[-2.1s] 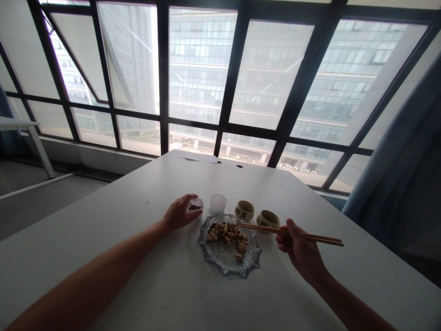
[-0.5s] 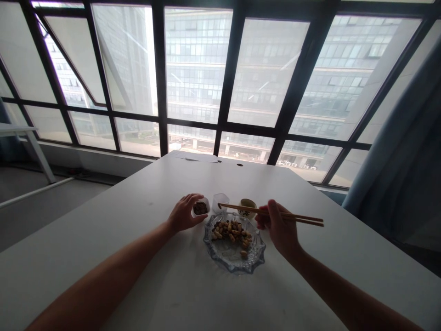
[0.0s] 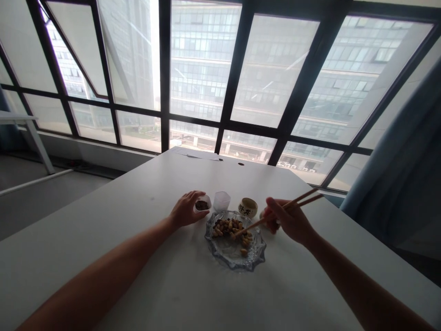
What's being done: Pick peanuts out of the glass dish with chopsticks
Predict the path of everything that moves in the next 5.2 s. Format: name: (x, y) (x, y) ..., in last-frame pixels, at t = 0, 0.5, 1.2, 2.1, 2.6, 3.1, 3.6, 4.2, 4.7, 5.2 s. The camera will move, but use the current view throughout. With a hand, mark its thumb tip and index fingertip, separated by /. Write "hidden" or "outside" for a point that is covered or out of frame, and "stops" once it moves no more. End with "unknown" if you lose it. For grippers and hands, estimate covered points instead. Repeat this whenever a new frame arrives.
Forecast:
pair of wooden chopsticks: (277, 214) (284, 216) (263, 238) (262, 239) (265, 239) (267, 236) (280, 212) (293, 217) (277, 208) (269, 214)
right hand: (266, 201)/(264, 219) (271, 206)/(270, 220) (245, 231)/(247, 240) (243, 232)/(248, 245) (248, 232)/(250, 242) (249, 226)/(250, 239) (276, 198)/(275, 208) (279, 205)/(274, 215) (267, 194)/(260, 205) (259, 200)/(255, 218)

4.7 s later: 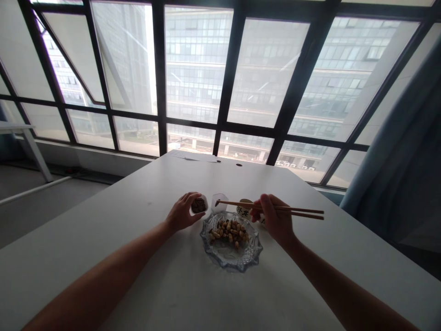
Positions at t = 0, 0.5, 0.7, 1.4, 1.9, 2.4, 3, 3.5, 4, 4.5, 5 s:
pair of wooden chopsticks: (271, 209) (264, 215) (271, 228) (266, 226) (265, 227) (266, 230) (269, 229) (264, 241) stops
right hand: (261, 195)/(255, 206) (253, 201)/(251, 219) (257, 215)/(261, 236) (252, 217)/(258, 233) (247, 223)/(254, 234) (250, 222)/(257, 238) (252, 221)/(263, 236) (242, 232)/(255, 243) (241, 236)/(255, 247) (244, 235)/(259, 245) (242, 239)/(256, 247)

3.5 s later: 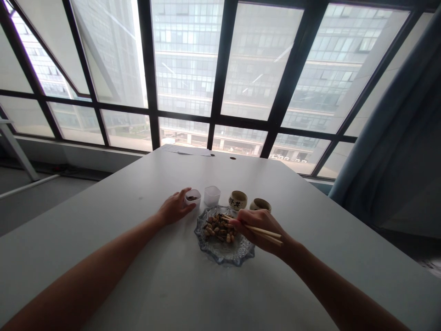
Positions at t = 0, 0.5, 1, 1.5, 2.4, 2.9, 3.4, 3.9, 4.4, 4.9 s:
pair of wooden chopsticks: (253, 229) (252, 232) (254, 231) (253, 232) (253, 227) (264, 214) (263, 216) (259, 216) (264, 202) (258, 213)
right hand: (232, 222)/(245, 231) (231, 226)/(244, 235) (234, 224)/(249, 233) (232, 228)/(246, 235) (233, 223)/(248, 232) (244, 206)/(254, 222) (245, 206)/(252, 223) (240, 209)/(247, 226) (257, 189)/(256, 204) (244, 202)/(248, 220)

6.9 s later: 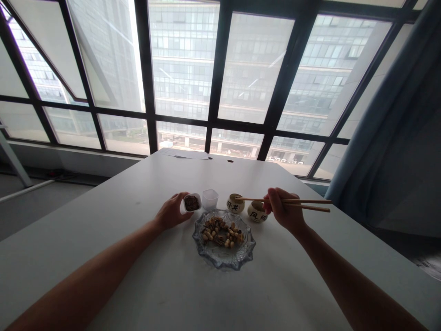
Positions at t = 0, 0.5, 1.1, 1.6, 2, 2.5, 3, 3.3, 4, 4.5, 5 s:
pair of wooden chopsticks: (283, 202) (260, 192) (257, 206) (260, 205) (260, 204) (263, 215) (265, 211) (260, 218) (260, 217) (261, 217) (257, 225)
right hand: (268, 190)/(266, 204) (252, 177)/(246, 192) (239, 197)/(250, 215) (244, 197)/(247, 211) (244, 197)/(249, 212) (242, 217)/(255, 228) (245, 212)/(256, 224) (240, 220)/(256, 230) (240, 216)/(256, 228) (239, 221)/(254, 230) (235, 228)/(257, 236)

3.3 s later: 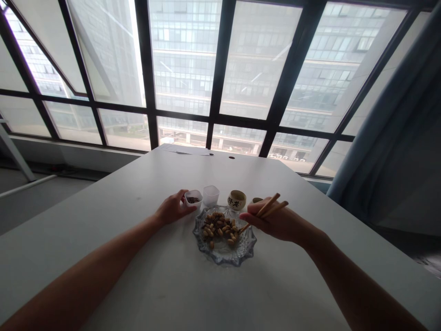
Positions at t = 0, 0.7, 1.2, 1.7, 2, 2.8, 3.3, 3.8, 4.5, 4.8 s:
pair of wooden chopsticks: (262, 215) (261, 214) (263, 214) (259, 221) (259, 217) (256, 215) (254, 216) (254, 215) (260, 204) (274, 225)
right hand: (240, 217)/(256, 227) (241, 213)/(257, 225) (240, 218)/(255, 227) (236, 224)/(258, 233) (237, 217)/(255, 228) (234, 219)/(248, 230) (236, 211)/(247, 226) (237, 215)/(250, 224) (249, 194)/(253, 208) (275, 212)/(272, 223)

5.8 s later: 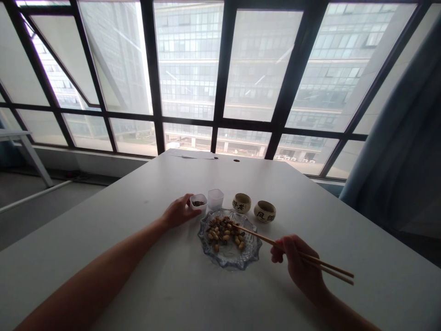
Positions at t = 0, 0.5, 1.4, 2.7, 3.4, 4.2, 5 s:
pair of wooden chopsticks: (294, 252) (295, 240) (289, 226) (271, 224) (270, 231) (278, 209) (283, 203)
right hand: (283, 237)/(277, 247) (293, 223)/(289, 236) (289, 209)/(279, 220) (259, 211)/(260, 228) (253, 229)/(262, 245) (273, 195)/(270, 209) (284, 188)/(278, 202)

